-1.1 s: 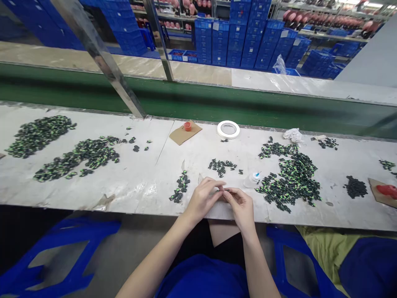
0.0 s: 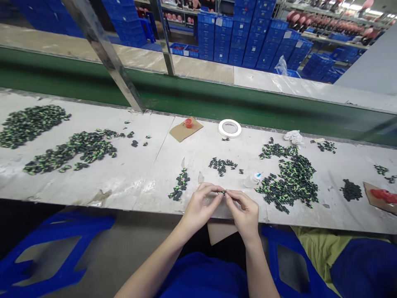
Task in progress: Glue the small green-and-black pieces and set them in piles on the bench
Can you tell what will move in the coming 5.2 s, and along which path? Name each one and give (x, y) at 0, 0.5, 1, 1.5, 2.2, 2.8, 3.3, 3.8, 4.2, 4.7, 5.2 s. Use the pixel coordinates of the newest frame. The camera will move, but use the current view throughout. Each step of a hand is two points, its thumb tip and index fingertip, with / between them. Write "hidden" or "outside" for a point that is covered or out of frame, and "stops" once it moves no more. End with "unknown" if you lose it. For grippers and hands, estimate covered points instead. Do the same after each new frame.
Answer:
clear glue bottle with blue tip: (254, 180) (254, 180) (254, 180) (254, 180) (254, 188) (235, 195) (234, 195) (234, 194) (246, 191) (249, 180) (249, 180)
small green-and-black piece: (224, 192) (228, 199) (227, 200) (186, 179) hidden hidden hidden hidden hidden hidden hidden
small black piece: hidden hidden hidden hidden hidden hidden hidden hidden hidden (210, 163) (227, 188)
left hand: (221, 195)/(224, 192) (225, 202)/(229, 200) (225, 201)/(229, 199) (190, 180)/(192, 178) (214, 189)/(217, 189) (212, 190)/(214, 186) (211, 190)/(213, 187) (211, 190)/(213, 188) (211, 191)/(213, 187) (211, 165)/(213, 166) (224, 186)/(228, 189)
right hand: (226, 196)/(223, 195) (229, 203)/(232, 190) (228, 203)/(231, 190) (272, 189)/(287, 182) (247, 192)/(253, 188) (232, 193)/(232, 197) (231, 191)/(234, 205) (233, 191)/(236, 206) (245, 188)/(243, 193) (240, 181)/(260, 176) (230, 194)/(229, 188)

